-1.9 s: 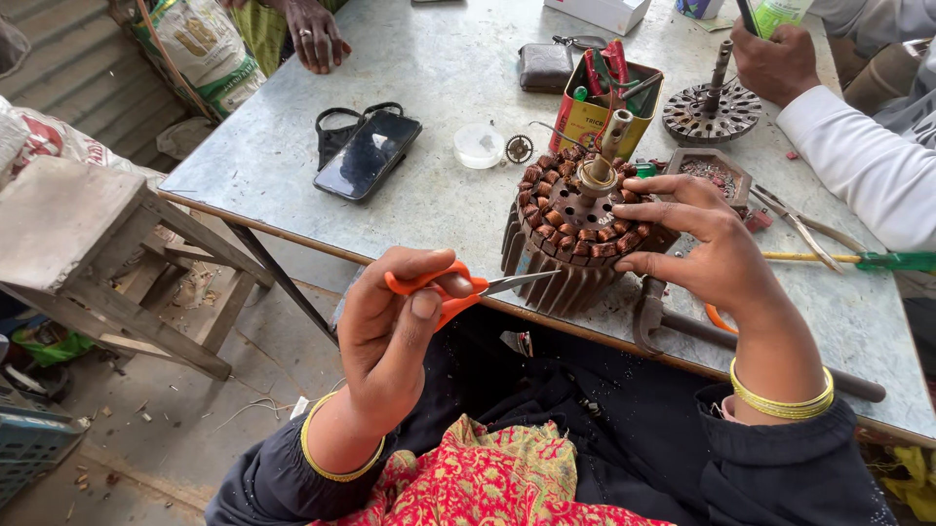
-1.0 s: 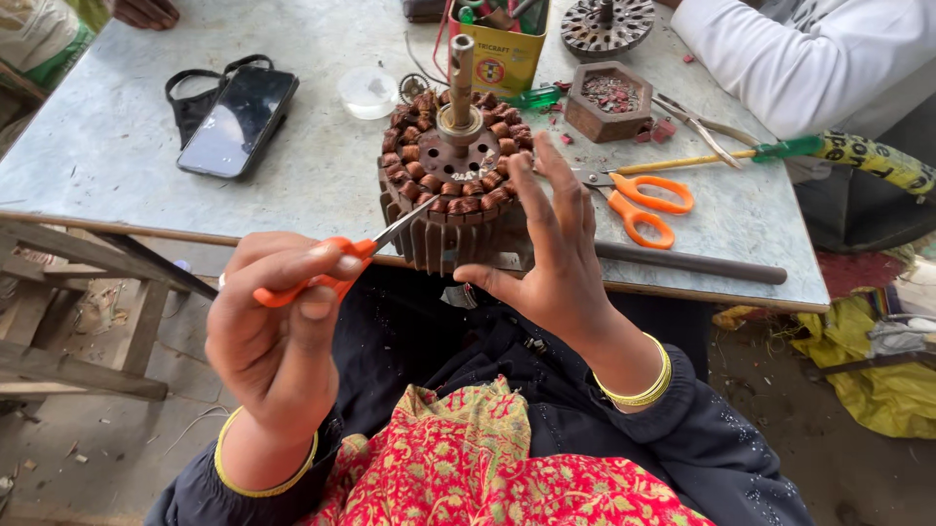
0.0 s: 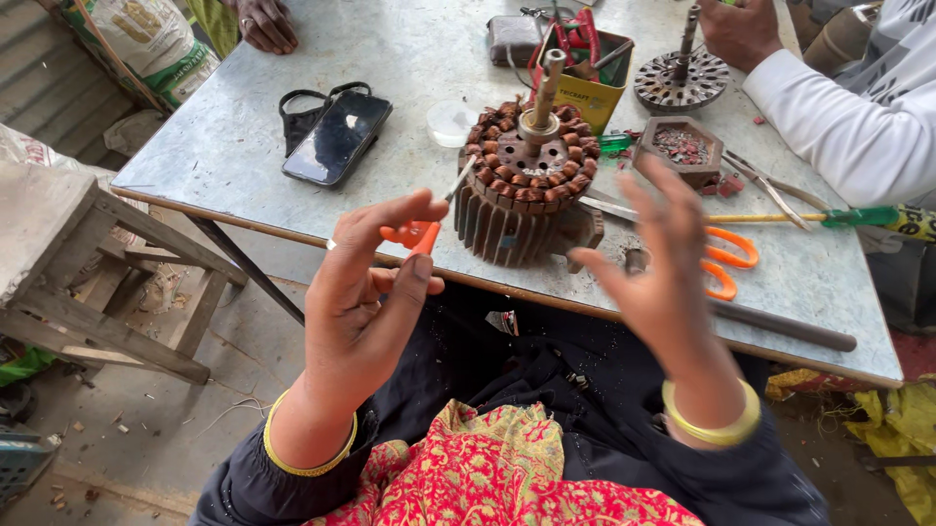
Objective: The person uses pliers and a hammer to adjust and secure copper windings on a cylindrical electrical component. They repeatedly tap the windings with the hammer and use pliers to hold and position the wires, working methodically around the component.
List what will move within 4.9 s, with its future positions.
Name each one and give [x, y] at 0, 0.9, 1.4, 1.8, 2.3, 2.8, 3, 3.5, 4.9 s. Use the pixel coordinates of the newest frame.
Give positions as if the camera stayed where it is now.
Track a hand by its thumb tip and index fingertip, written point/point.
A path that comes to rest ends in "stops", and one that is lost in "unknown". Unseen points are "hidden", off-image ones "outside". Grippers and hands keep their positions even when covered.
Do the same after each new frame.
small orange-handled scissors: [439, 209] [436, 205] [437, 212] [440, 214] [443, 222] [462, 221] [438, 210] [471, 233] [454, 225]
left hand: [423, 258]/[420, 191] [423, 241]/[417, 224] [404, 241]/[410, 235] [414, 252]/[417, 247] [426, 270]/[424, 264] [426, 275]/[433, 274] [330, 198]/[360, 218] [429, 296]/[456, 285] [377, 258]/[398, 229]
right hand: [575, 256]/[624, 181] [670, 296]/[687, 247] [655, 300]/[671, 257] [648, 296]/[666, 252] [593, 265]/[615, 204] [534, 229]/[580, 135] [532, 231]/[574, 144] [532, 227]/[576, 142] [535, 229]/[586, 143]

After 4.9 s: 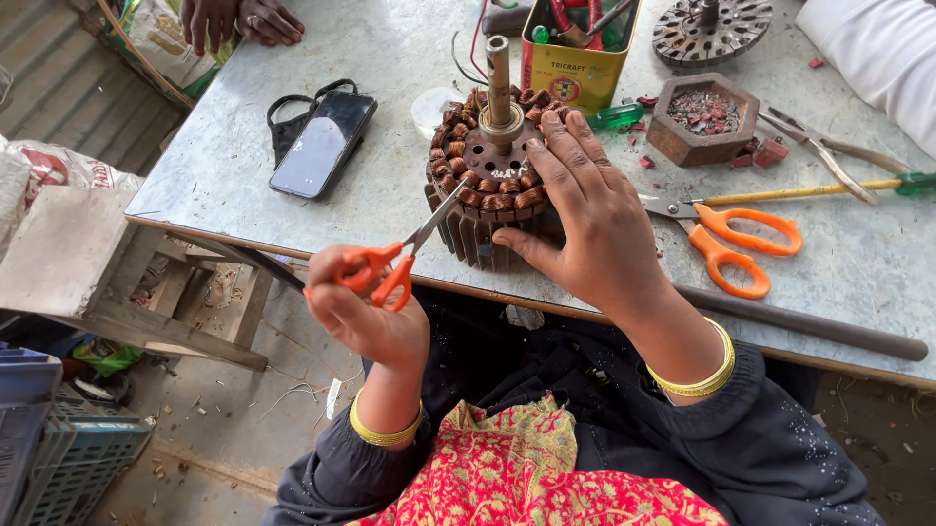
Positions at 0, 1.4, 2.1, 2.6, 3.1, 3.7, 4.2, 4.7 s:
small orange-handled scissors: [408, 248] [398, 249] [389, 251] [393, 249] [395, 252] [392, 253] [401, 245] [373, 243]
claw hammer: [753, 311] [712, 313] [635, 156] [524, 195] [540, 189] [674, 96] [589, 124] [655, 263]
left hand: [327, 296]/[352, 260] [308, 308]/[369, 284] [314, 297]/[373, 282] [317, 296]/[373, 285] [317, 294]/[369, 287] [321, 303]/[374, 299] [307, 265]/[350, 272] [289, 258]/[309, 250]
right hand: [496, 240]/[536, 141] [731, 352]/[752, 316] [638, 270]/[637, 189] [619, 266]/[592, 246] [605, 268]/[592, 206] [684, 253]/[681, 195] [612, 226]/[595, 169] [679, 309]/[685, 241]

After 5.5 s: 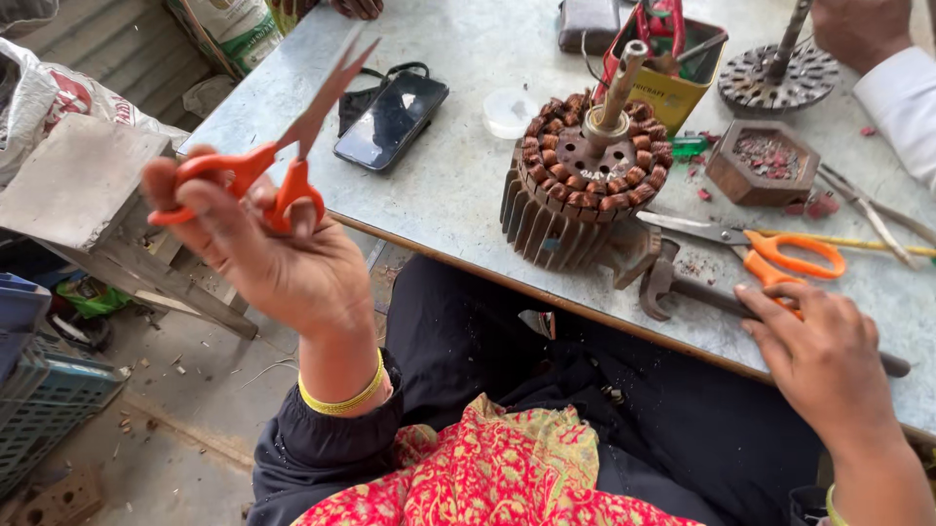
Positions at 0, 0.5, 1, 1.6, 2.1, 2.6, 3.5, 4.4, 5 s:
small orange-handled scissors: [290, 146] [482, 225] [489, 238] [502, 229] [522, 235] [563, 281] [571, 273] [629, 337] [614, 315]
claw hammer: [728, 302] [752, 299] stops
large orange-handled scissors: [740, 241] [740, 241] [740, 241] [740, 241] [740, 241] [740, 241] [740, 241] [751, 225] [856, 285]
left hand: [197, 206]/[193, 176] [447, 266]/[430, 260] [437, 246]/[421, 230] [454, 228]/[446, 217] [507, 244]/[495, 237] [578, 334]/[609, 352] [597, 323]/[638, 354] [663, 422]/[712, 452] [654, 385]/[682, 358]
right hand: [749, 331]/[746, 293] [730, 335]/[738, 291] [726, 337]/[735, 292] [757, 323]/[779, 277] [664, 281]/[691, 225] [608, 237]/[622, 177] [606, 242]/[618, 181] [778, 257]/[801, 215] [865, 323]/[858, 286]

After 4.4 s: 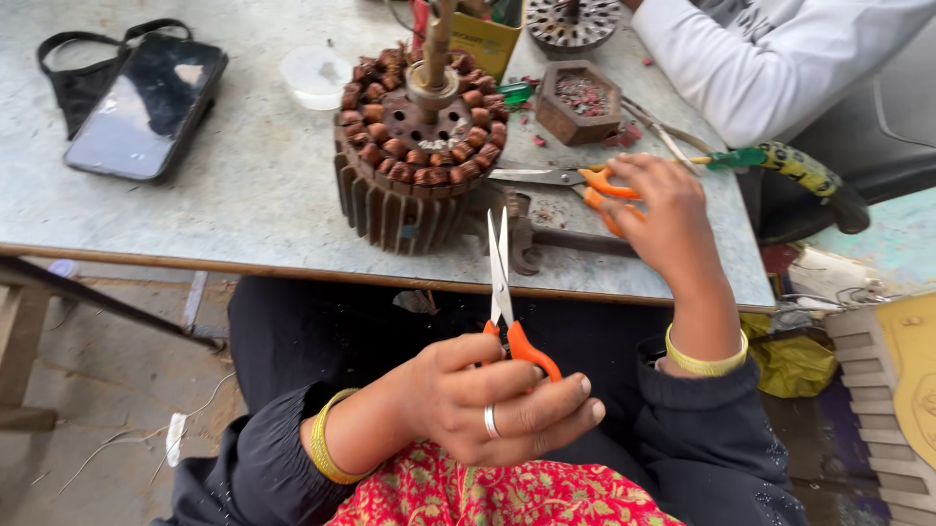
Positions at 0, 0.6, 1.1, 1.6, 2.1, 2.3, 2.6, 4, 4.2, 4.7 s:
small orange-handled scissors: [502, 317] [483, 302] [529, 362] [516, 348] [519, 336] [511, 325] [491, 321] [526, 319] [520, 318] [541, 368]
large orange-handled scissors: [578, 180] [660, 217] [659, 372] [616, 387] [636, 396] [648, 404] [685, 415] [670, 421] [658, 417] [662, 436]
left hand: [549, 389]/[595, 404] [535, 360]/[554, 330] [594, 388]/[591, 285] [572, 344]/[580, 336] [577, 343]/[598, 330] [573, 336]/[588, 325] [545, 302]/[560, 298] [584, 335]/[601, 322] [580, 331]/[603, 308] [566, 337]/[600, 342]
right hand: [603, 204]/[612, 164] [673, 246]/[662, 216] [674, 391]/[646, 387] [619, 402]/[596, 399] [726, 479]/[585, 407] [760, 498]/[614, 418] [679, 431]/[649, 449] [820, 437]/[664, 444] [802, 426]/[660, 445] [774, 418]/[640, 492]

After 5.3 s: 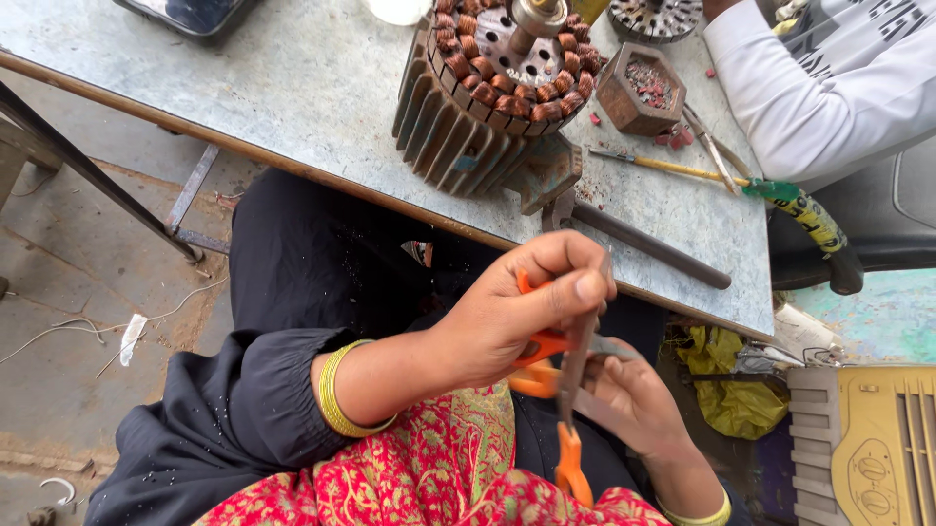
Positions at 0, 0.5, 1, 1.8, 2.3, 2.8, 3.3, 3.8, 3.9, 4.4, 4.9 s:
small orange-handled scissors: [553, 339] [538, 319] [550, 331] [548, 333] [544, 330] [531, 308] [513, 289] [520, 298] [523, 300] [523, 299] [513, 271]
large orange-handled scissors: [567, 397] [546, 380] [554, 382] [553, 380] [549, 378] [539, 347] [533, 335] [545, 357] [549, 360] [543, 355] [638, 282]
left hand: [583, 284]/[593, 291] [562, 249]/[576, 249] [578, 262]/[593, 257] [586, 264]/[601, 259] [582, 263]/[598, 256] [552, 232]/[568, 222] [520, 213]/[533, 200] [525, 218]/[541, 212] [525, 219]/[539, 214] [535, 209]/[542, 216] [467, 189]/[482, 157]
right hand: [612, 361]/[587, 354] [604, 469]/[533, 379] [631, 317]/[628, 295] [592, 347]/[578, 344] [592, 349]/[576, 342] [609, 414]/[602, 339] [611, 419]/[500, 351] [598, 461]/[509, 352] [576, 481]/[505, 345] [508, 410]/[457, 311] [653, 366]/[662, 318]

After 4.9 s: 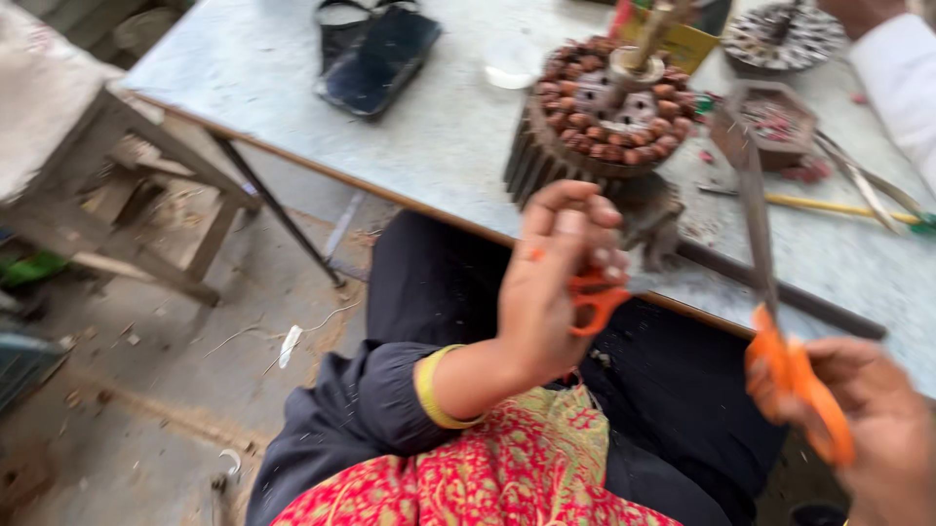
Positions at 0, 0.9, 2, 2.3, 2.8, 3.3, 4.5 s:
small orange-handled scissors: [611, 292] [630, 286] [574, 245] [576, 241] [574, 221] [571, 215] [615, 218]
large orange-handled scissors: [769, 314] [860, 247] stops
left hand: [569, 218]/[584, 191] [559, 350]/[581, 329] [539, 273]/[567, 252] [557, 287]/[581, 264] [524, 239]/[549, 201] [556, 245]/[541, 213] [624, 294]/[617, 278]
right hand: [791, 410]/[806, 357] [594, 336]/[560, 301] [561, 282]/[543, 280] [569, 277]/[548, 275] [560, 263]/[538, 251] [555, 256]/[535, 244] [677, 195]/[689, 149]

